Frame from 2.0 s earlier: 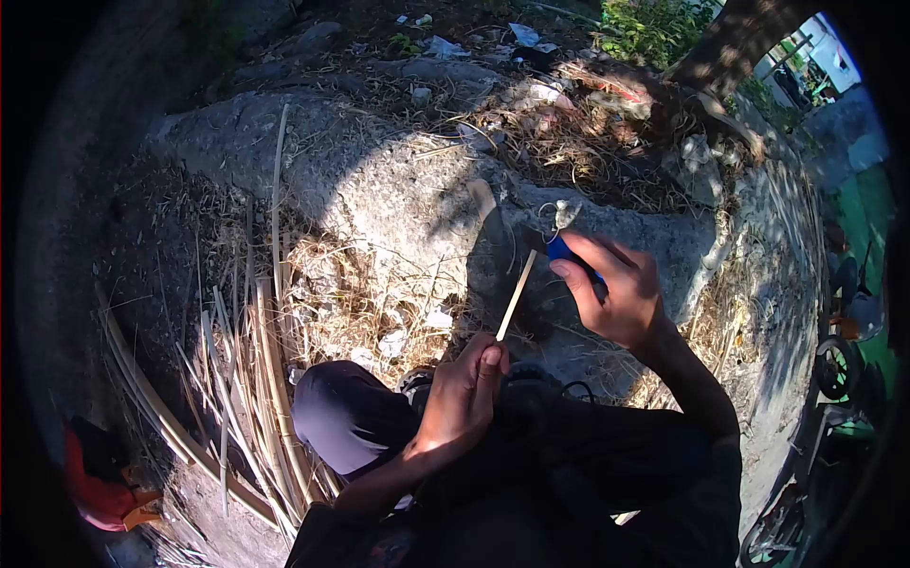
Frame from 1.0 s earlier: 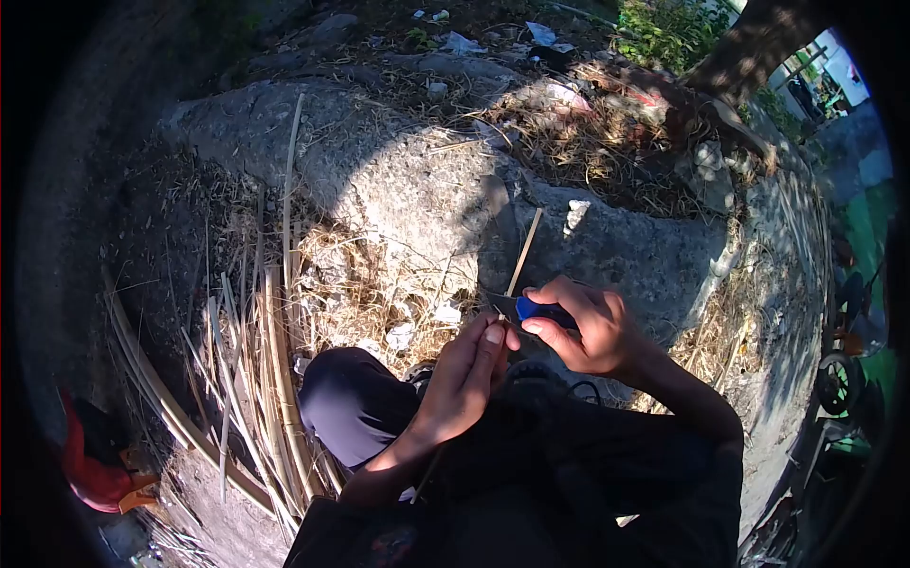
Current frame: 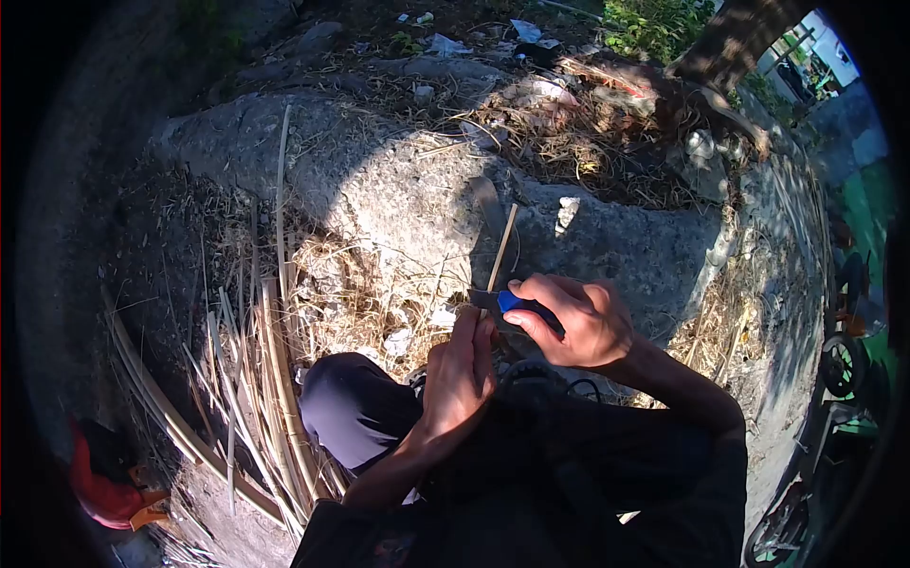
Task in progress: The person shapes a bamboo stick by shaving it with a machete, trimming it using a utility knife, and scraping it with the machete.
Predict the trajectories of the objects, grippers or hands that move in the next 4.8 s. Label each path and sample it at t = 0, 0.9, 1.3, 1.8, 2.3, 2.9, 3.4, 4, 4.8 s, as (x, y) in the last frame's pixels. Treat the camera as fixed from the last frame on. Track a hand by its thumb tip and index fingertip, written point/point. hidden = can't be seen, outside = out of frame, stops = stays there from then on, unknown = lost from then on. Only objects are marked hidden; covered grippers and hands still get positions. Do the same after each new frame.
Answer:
blue utility knife: (512, 301) (646, 165) (592, 210) (591, 225) (530, 303) (611, 197) (584, 233) (661, 193) (623, 245)
thin shaved bamboo stick: (483, 310) (484, 324) (503, 329) (508, 333) (495, 318) (521, 349) (517, 322) (388, 290) (481, 170)
left hand: (484, 323)/(489, 330) (487, 331)/(487, 330) (496, 336)/(516, 364) (506, 341)/(515, 346) (495, 331)/(501, 332) (519, 357)/(516, 352) (511, 329)/(524, 352) (192, 509)/(144, 459) (391, 498)/(375, 503)
right hand: (512, 318)/(522, 293) (649, 169)/(658, 172) (561, 237)/(559, 221) (556, 249)/(553, 239) (531, 322)/(540, 291) (607, 198)/(616, 195) (554, 255)/(549, 245) (640, 163)/(625, 176) (605, 216)/(594, 213)

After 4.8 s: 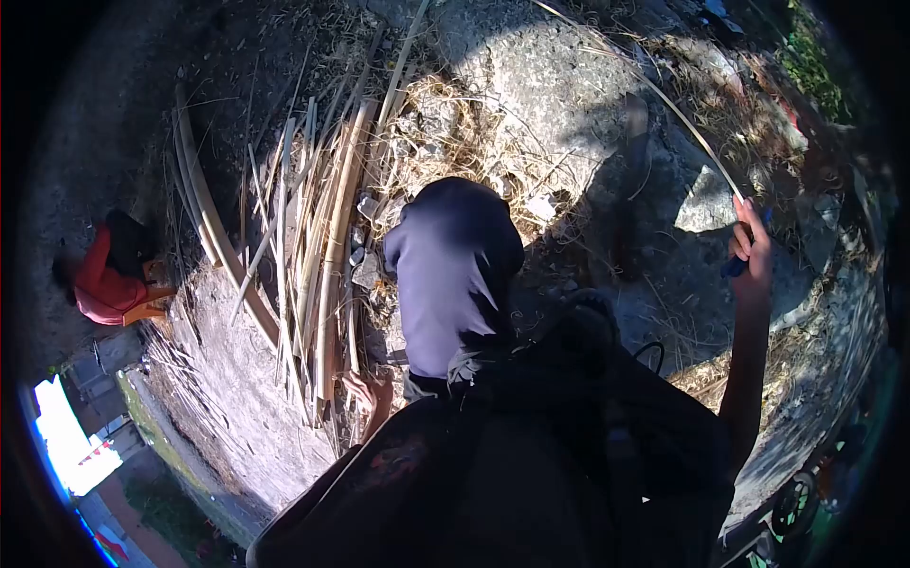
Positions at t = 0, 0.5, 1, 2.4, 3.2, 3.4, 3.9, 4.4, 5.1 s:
blue utility knife: (749, 241) (747, 244) (743, 247) (735, 249) (732, 252) (732, 246) (731, 241) (734, 246) (735, 250)
thin shaved bamboo stick: (657, 89) (644, 88) (613, 68) (637, 101) (640, 104) (635, 104) (621, 89) (605, 72) (605, 71)
left hand: (395, 362)/(376, 361) (330, 384)/(328, 385) (326, 381)/(319, 381) (479, 271)/(467, 249) (390, 336)/(377, 327) (391, 337)/(379, 328) (385, 339)/(377, 333) (361, 358)/(355, 354) (310, 306)/(296, 298)
right hand: (750, 205)/(737, 195) (744, 213)/(738, 207) (735, 225)/(732, 217) (723, 225)/(720, 220) (722, 227)/(720, 218) (721, 225)/(719, 217) (721, 222)/(718, 213) (721, 227)/(721, 217) (721, 234)/(722, 225)

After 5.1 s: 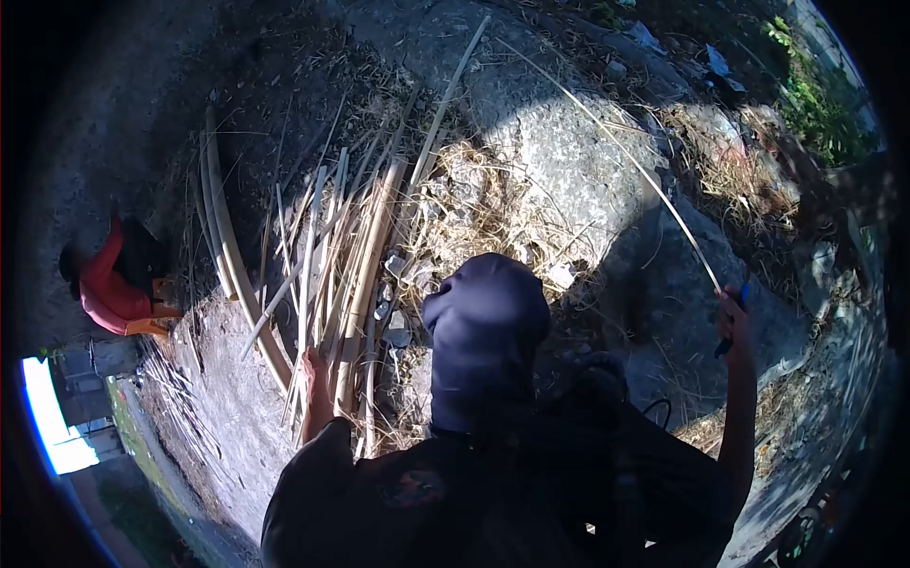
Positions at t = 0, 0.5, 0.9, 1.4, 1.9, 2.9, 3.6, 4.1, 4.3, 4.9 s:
blue utility knife: (737, 310) (741, 304) (741, 303) (743, 309) (753, 308) (731, 326) (749, 303) (722, 281) (729, 285) (774, 278)
thin shaved bamboo stick: (627, 151) (627, 148) (622, 145) (634, 161) (661, 168) (652, 178) (723, 114) (703, 99) (708, 104) (593, 86)
narrow pale bamboo strip: hidden hidden (310, 313) (364, 276) (653, 259) (481, 200) (474, 220) (469, 235) stops
left hand: (327, 354)/(313, 344) (312, 356)/(304, 348) (322, 302)/(325, 296) (467, 214)/(477, 190) (663, 159)/(664, 138) (540, 119)/(549, 123) (688, 152)/(658, 137) (708, 190)/(699, 151) (716, 189)/(708, 143) (704, 198)/(701, 156)
right hand: (724, 296)/(725, 288) (727, 290)/(728, 282) (729, 290)/(729, 281) (728, 297)/(729, 289) (744, 299)/(743, 290) (723, 318)/(716, 306) (732, 311)/(722, 286) (688, 291)/(684, 261) (696, 295)/(688, 267) (755, 271)/(739, 259)

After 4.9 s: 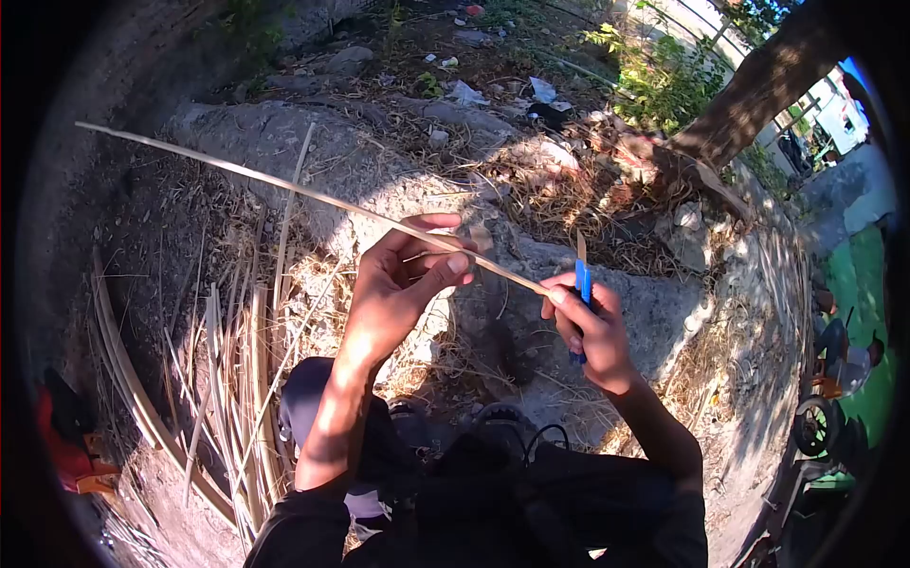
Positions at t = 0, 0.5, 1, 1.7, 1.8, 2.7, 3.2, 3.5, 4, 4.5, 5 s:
blue utility knife: (583, 287) (617, 262) (565, 264) (534, 317) (520, 322) (510, 319) (602, 250) (577, 261) (587, 262) (527, 312) (522, 313)
thin shaved bamboo stick: (341, 204) (408, 312) (464, 406) (448, 389) (446, 387) (439, 392) (446, 394) (458, 384) (467, 384) (459, 382) (456, 383)
left hand: (460, 260)/(453, 221) (489, 342)/(481, 263) (509, 350)/(504, 367) (481, 332)/(490, 358) (478, 334)/(490, 358) (476, 338)/(478, 355) (482, 339)/(487, 358) (493, 334)/(498, 350) (492, 337)/(508, 356) (488, 333)/(501, 356) (490, 335)/(492, 360)
right hand: (556, 291)/(539, 287) (591, 258)/(568, 264) (540, 274)/(523, 264) (527, 334)/(531, 304) (517, 338)/(520, 309) (513, 330)/(513, 304) (593, 244)/(596, 245) (554, 267)/(543, 262) (558, 272)/(551, 260) (525, 328)/(537, 307) (522, 328)/(532, 307)

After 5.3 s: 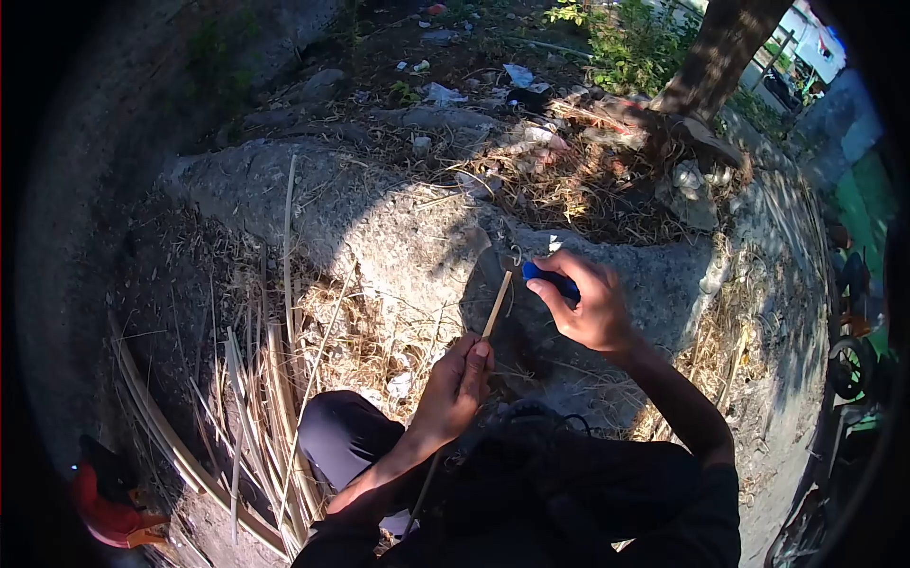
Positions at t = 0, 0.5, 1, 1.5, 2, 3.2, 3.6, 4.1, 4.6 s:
blue utility knife: (537, 274) (573, 231) (565, 253) (521, 304) (508, 323) (523, 297) (509, 322) (530, 278) (638, 193)
left hand: (484, 343)/(488, 370) (462, 332)/(474, 358) (497, 351)/(500, 355) (478, 346)/(488, 355) (480, 346)/(496, 354) (473, 335)/(492, 352) (483, 342)/(497, 358) (489, 342)/(497, 359) (480, 336)/(494, 358)
right hand: (536, 285)/(546, 268) (564, 241)/(563, 233) (528, 275)/(527, 268) (519, 323)/(528, 294) (512, 340)/(516, 317) (523, 315)/(532, 287) (512, 338)/(520, 316) (531, 287)/(540, 273) (637, 194)/(637, 203)

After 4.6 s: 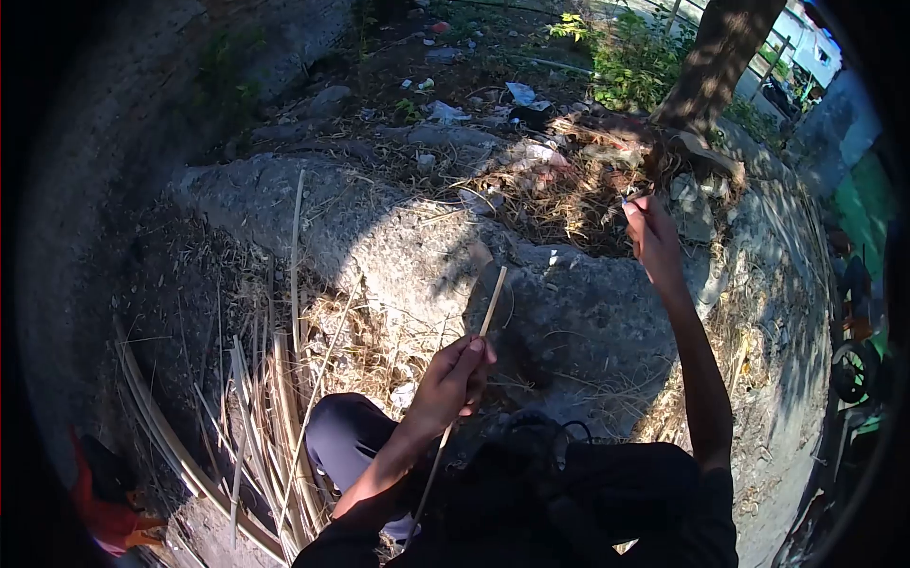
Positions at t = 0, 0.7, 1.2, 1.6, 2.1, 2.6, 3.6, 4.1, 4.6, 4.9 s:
blue utility knife: (628, 204) (517, 326) (568, 244) (556, 261) (558, 275) (558, 283) (616, 260) (558, 328) (562, 301) (541, 307)
thin shaved bamboo stick: (458, 400) (467, 397) (475, 399) (475, 390) (483, 378) (485, 381) (390, 257) (380, 234) (454, 215) (425, 205)
left hand: (479, 339)/(492, 360) (487, 336)/(501, 363) (498, 356)/(503, 386) (496, 348)/(504, 375) (508, 361)/(500, 334) (505, 362)/(501, 341) (528, 340)/(522, 312) (509, 324)/(515, 311) (521, 368)/(532, 355) (508, 367)/(510, 348)
right hand: (628, 206)/(628, 215) (518, 339)/(529, 320) (564, 248)/(575, 251) (540, 276)/(534, 267) (529, 299)/(529, 294) (529, 308)/(527, 300) (586, 258)/(584, 260) (524, 339)/(521, 332) (526, 317)/(520, 299) (501, 325)/(503, 310)

